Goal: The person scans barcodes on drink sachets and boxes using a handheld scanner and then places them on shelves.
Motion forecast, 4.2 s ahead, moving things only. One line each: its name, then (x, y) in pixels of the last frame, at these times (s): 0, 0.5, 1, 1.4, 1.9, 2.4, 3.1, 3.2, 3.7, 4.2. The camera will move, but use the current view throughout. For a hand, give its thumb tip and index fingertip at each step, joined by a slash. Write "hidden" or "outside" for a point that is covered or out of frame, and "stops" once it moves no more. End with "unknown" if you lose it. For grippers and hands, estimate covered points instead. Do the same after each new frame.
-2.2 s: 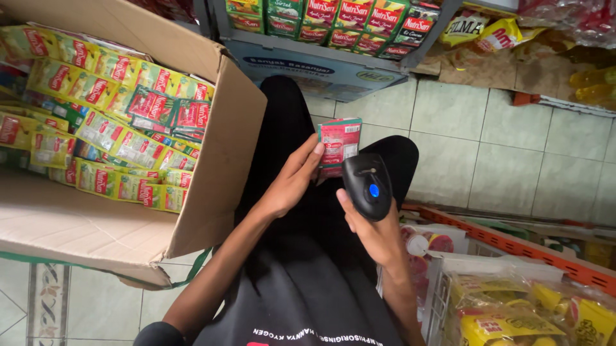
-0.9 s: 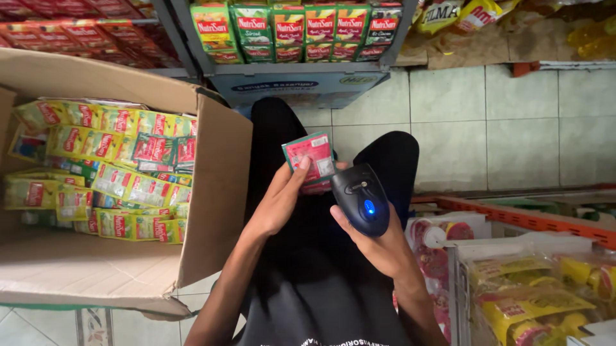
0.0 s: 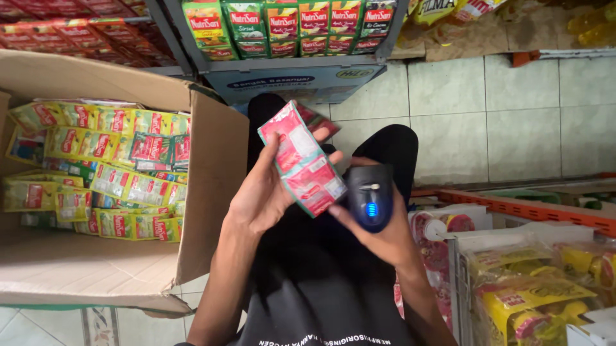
black handheld barcode scanner: (370, 196) (370, 194) (372, 229) (380, 242) (396, 199) (398, 220) (414, 200) (425, 185) (393, 208) (407, 219)
red and green NutriSari sachet strip: (302, 159) (321, 150) (325, 166) (327, 161) (345, 177) (351, 170) (361, 176) (370, 169) (346, 154) (336, 142)
left hand: (269, 132)/(309, 120) (319, 163)/(340, 152) (305, 156)/(323, 135) (315, 159)/(334, 137) (345, 185)/(357, 175) (339, 159)/(364, 150) (350, 172)/(367, 143) (369, 188)/(379, 158) (339, 153)/(343, 139) (338, 154)/(327, 132)
right hand: (336, 207)/(359, 177) (346, 203)/(356, 194) (354, 242)/(365, 232) (361, 252)/(375, 239) (378, 206)/(387, 195) (379, 235)/(388, 223) (385, 212)/(393, 189) (388, 197)/(396, 175) (380, 225)/(389, 218) (398, 234)/(402, 210)

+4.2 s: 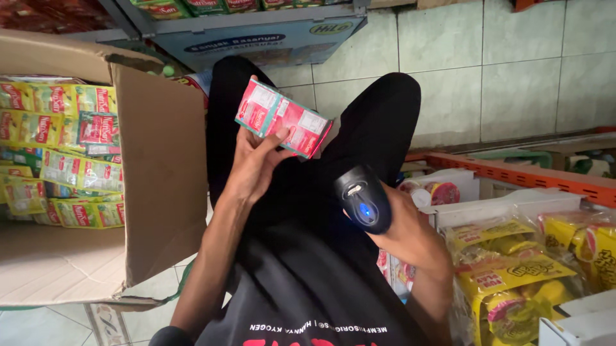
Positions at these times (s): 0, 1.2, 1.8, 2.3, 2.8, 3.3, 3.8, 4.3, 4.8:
black handheld barcode scanner: (363, 199) (362, 197) (351, 201) (339, 192) (409, 179) (392, 93) (343, 144) (356, 112) (369, 83)
red and green NutriSari sachet strip: (283, 118) (283, 128) (272, 133) (273, 139) (336, 195) (289, 95) (300, 151) (299, 115) (302, 90)
left hand: (283, 131)/(274, 107) (281, 138)/(276, 108) (254, 140)/(255, 94) (260, 148)/(265, 114) (289, 143)/(288, 150) (312, 166)/(304, 111) (303, 155)/(302, 127) (299, 117)/(305, 96) (284, 128)/(286, 102)
right hand: (353, 215)/(359, 189) (370, 227)/(371, 178) (346, 225)/(349, 190) (323, 212)/(335, 181) (346, 203)/(369, 179) (355, 103)/(357, 92) (312, 157)/(322, 142) (308, 124)/(323, 103) (316, 94)/(330, 85)

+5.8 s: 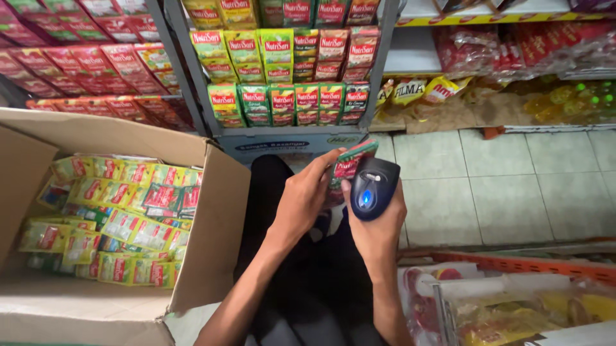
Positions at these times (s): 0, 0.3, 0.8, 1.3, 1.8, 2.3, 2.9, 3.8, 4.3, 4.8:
black handheld barcode scanner: (373, 187) (422, 190) (441, 114) outside outside outside outside outside (371, 18) (371, 57)
red and green NutriSari sachet strip: (348, 167) (358, 185) (370, 156) outside outside outside outside outside (336, 26) (332, 29)
left hand: (331, 177)/(336, 152) (330, 177)/(329, 144) (366, 201)/(375, 169) outside outside (329, 27)/(342, 22) (320, 37)/(316, 26) outside (333, 14)/outside (324, 24)/outside
right hand: (343, 184)/(363, 174) (368, 188)/(383, 179) (383, 125)/(412, 90) outside outside outside outside (333, 20)/outside (347, 24)/(358, 19) (344, 52)/(359, 46)

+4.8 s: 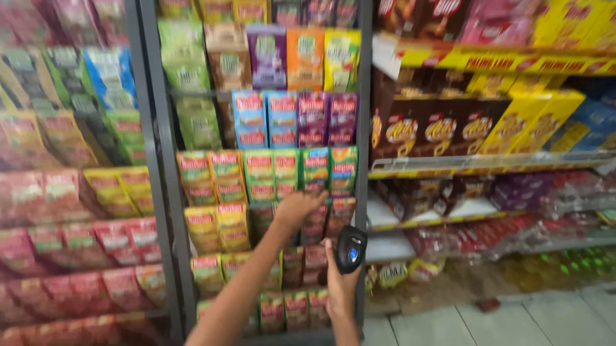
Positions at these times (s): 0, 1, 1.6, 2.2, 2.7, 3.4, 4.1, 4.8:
black handheld barcode scanner: (350, 249) outside outside outside hidden hidden outside (397, 319)
left hand: (308, 219)/(325, 191) outside outside outside outside outside outside outside
right hand: (327, 246)/(339, 239) outside outside outside outside outside outside (367, 328)/(382, 311)

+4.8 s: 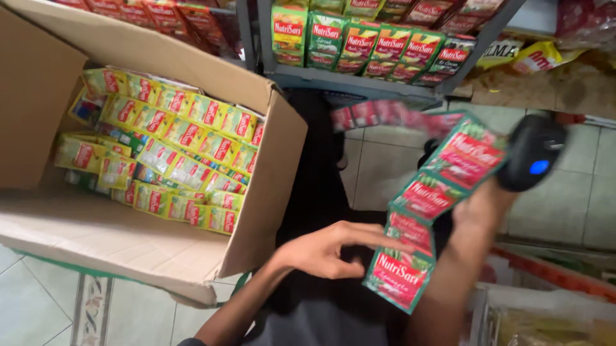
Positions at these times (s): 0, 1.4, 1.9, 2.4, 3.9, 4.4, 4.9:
black handheld barcode scanner: (531, 152) (430, 209) (435, 211) (445, 211) (429, 208) (465, 175) (433, 203)
red and green NutriSari sachet strip: (448, 163) (381, 140) (393, 152) (397, 161) (381, 144) (407, 174) (393, 164)
left hand: (356, 267)/(407, 248) (376, 133)/(384, 128) (388, 138)/(397, 136) (393, 147)/(392, 134) (374, 143)/(376, 147) (414, 192)/(400, 132) (404, 176)/(389, 124)
right hand: (483, 149)/(511, 135) (411, 215)/(418, 203) (412, 215)/(422, 200) (412, 207)/(432, 198) (407, 211)/(421, 190) (435, 179)/(437, 168) (411, 211)/(415, 221)

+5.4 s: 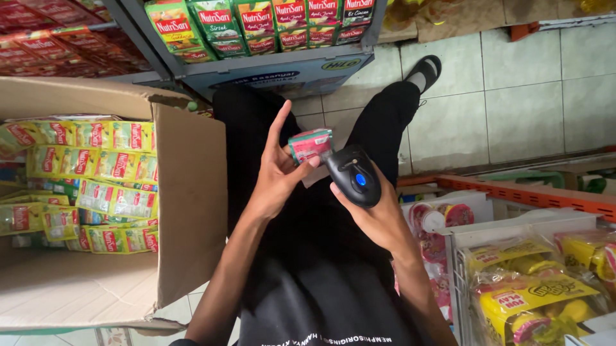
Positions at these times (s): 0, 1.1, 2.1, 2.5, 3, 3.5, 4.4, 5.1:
black handheld barcode scanner: (353, 176) (340, 176) (352, 198) (358, 240) (387, 175) (389, 187) (385, 186) (379, 188)
red and green NutriSari sachet strip: (311, 147) (291, 147) (269, 157) (287, 173) (348, 189) (340, 154) (328, 142) (330, 129)
left hand: (320, 161)/(287, 103) (260, 152)/(255, 96) (280, 187)/(200, 138) (300, 201)/(210, 143) (349, 211)/(316, 141) (336, 159)/(307, 107) (331, 151)/(315, 115) (324, 146)/(286, 101)
right hand: (334, 186)/(344, 164) (319, 181)/(329, 161) (330, 210)/(332, 193) (338, 251)/(351, 225) (359, 195)/(363, 178) (362, 195)/(368, 198) (359, 194)/(367, 203) (358, 194)/(367, 187)

